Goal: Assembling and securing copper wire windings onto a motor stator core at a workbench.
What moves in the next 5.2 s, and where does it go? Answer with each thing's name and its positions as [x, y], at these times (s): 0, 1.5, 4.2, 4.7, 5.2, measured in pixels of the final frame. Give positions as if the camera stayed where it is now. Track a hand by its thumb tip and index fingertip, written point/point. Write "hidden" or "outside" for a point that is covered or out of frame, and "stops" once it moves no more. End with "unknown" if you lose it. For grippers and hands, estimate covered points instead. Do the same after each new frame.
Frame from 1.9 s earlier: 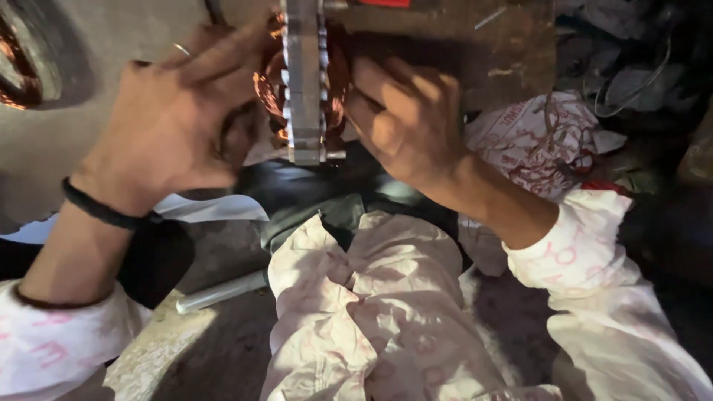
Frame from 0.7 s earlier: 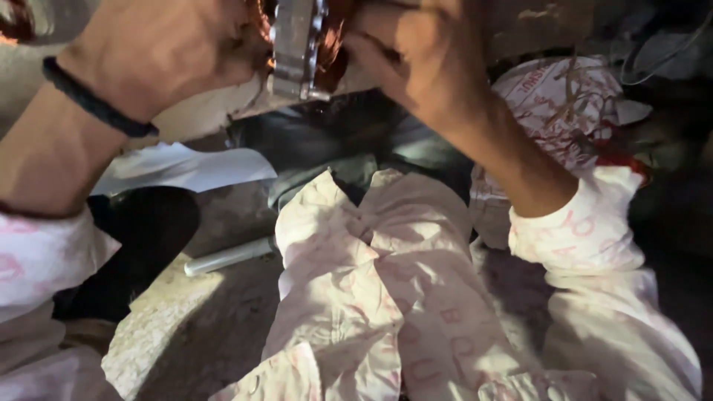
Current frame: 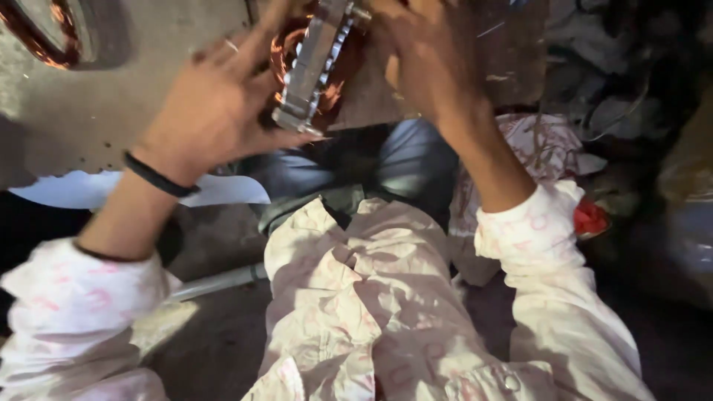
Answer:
motor stator core with copper windings: [316, 65] [331, 58] [297, 52] hidden hidden
red-handled screwdriver: hidden [389, 100] [363, 83] [344, 68] [348, 73]
left hand: [310, 132]/[295, 56] [274, 54]/[285, 51] [248, 51]/[249, 39] unknown

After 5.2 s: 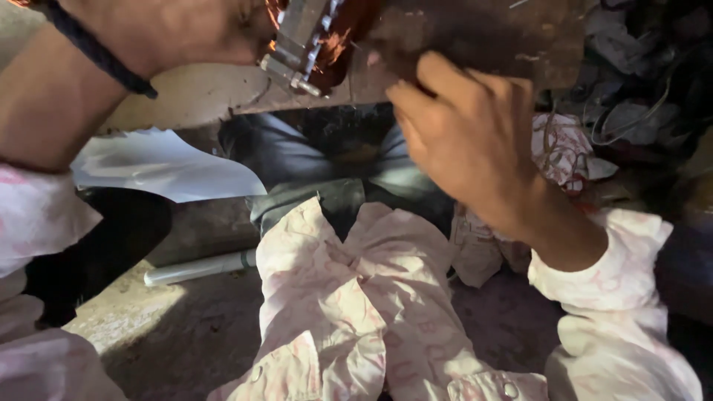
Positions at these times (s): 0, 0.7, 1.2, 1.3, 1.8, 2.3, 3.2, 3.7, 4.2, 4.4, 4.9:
motor stator core with copper windings: hidden [341, 32] [357, 31] [362, 35] [362, 38] [360, 41] [359, 48] [373, 44] [376, 39] [377, 42] [365, 48]
red-handled screwdriver: [373, 59] outside stops
right hand: [403, 102]/[403, 99] [371, 60]/[367, 50] [379, 73]/[378, 61] [392, 78]/[392, 67] [405, 102]/[394, 85] [376, 63]/outside [463, 133]/[487, 87] [416, 78]/[426, 58] [403, 78]/[406, 67] [398, 77]/[399, 67] [396, 71]/[397, 60]

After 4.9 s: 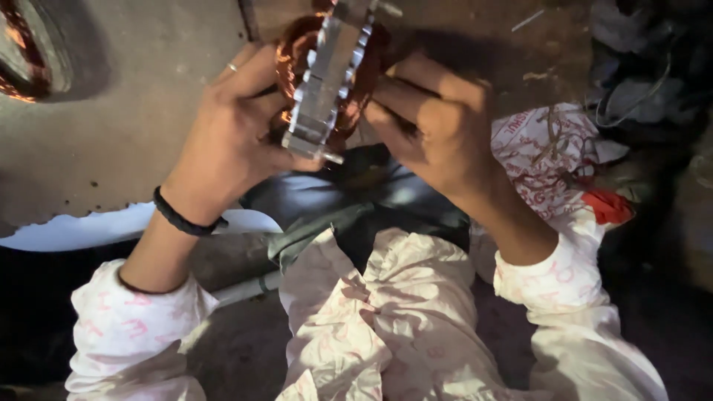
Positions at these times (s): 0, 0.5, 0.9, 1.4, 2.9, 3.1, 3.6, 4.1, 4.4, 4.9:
motor stator core with copper windings: [331, 76] [327, 69] [334, 68] [348, 63] [341, 50] [334, 41] [327, 44] [330, 49] [334, 43] [316, 49]
red-handled screwdriver: outside outside outside outside outside outside outside outside outside [389, 52]
left hand: [319, 159]/[314, 88] [320, 167]/[313, 92] [300, 100]/[283, 21] [302, 76]/[323, 28] [289, 42]/[316, 2] [282, 35]/[310, 6] [280, 35]/outside [285, 46]/[313, 6] [284, 43]/[310, 5] [253, 51]/[284, 7]
right hand: [366, 97]/[365, 85] [367, 97]/[370, 84] [377, 111]/[365, 92] [378, 103]/[369, 83] [369, 101]/[358, 79] [356, 91]/[350, 69] [354, 93]/[349, 72] [362, 97]/[353, 78] [360, 98]/[350, 83] outside

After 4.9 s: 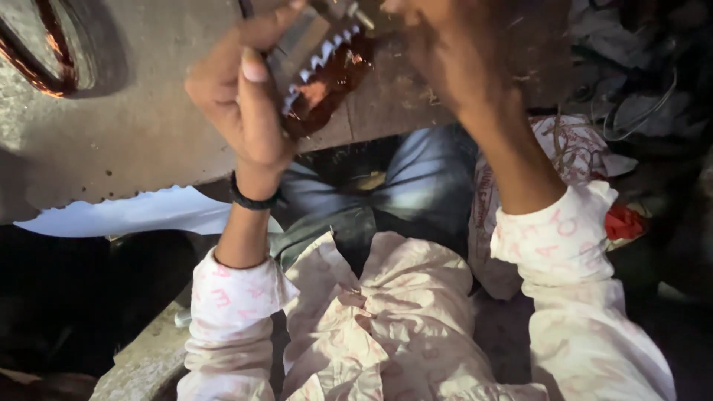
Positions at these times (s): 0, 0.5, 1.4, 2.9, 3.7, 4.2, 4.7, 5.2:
motor stator core with copper windings: [312, 61] [312, 70] [322, 76] [319, 77] [313, 79] [329, 65] [329, 38] [331, 52]
red-handled screwdriver: [379, 69] [366, 128] [360, 121] [433, 77] outside stops
left hand: [255, 61]/[285, 26] [249, 70]/[282, 32] [265, 76]/[293, 38] [260, 83]/[284, 39] [256, 84]/[285, 44] [271, 54]/[298, 41] [365, 13]/[339, 13] [341, 37]/outside
right hand: [422, 14]/[408, 9] [394, 161]/[377, 120] [392, 144]/[351, 104] [447, 107]/[434, 85] [352, 115]/[339, 96] [353, 110]/[338, 92] [351, 119]/[331, 97] [344, 130]/[332, 113]

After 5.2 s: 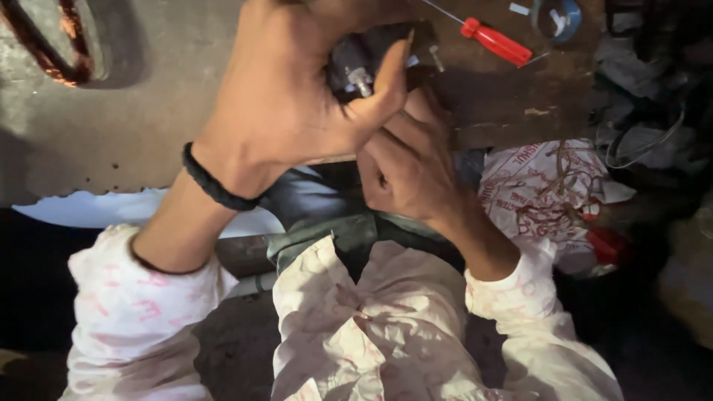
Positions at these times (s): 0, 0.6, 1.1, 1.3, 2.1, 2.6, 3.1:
motor stator core with copper windings: [368, 69] [346, 58] [370, 34] [377, 40] [371, 51] [358, 64] [355, 66]
left hand: [386, 58]/[403, 20] outside [401, 26]/outside [406, 47]/outside [380, 76]/[395, 26] [376, 92]/[388, 39] [387, 103]/outside
right hand: [366, 143]/[357, 126] [370, 106]/[342, 82] [415, 115]/[379, 104] [421, 114]/[385, 101] [406, 136]/[378, 115] [506, 173]/[509, 140] [546, 139]/[542, 95]

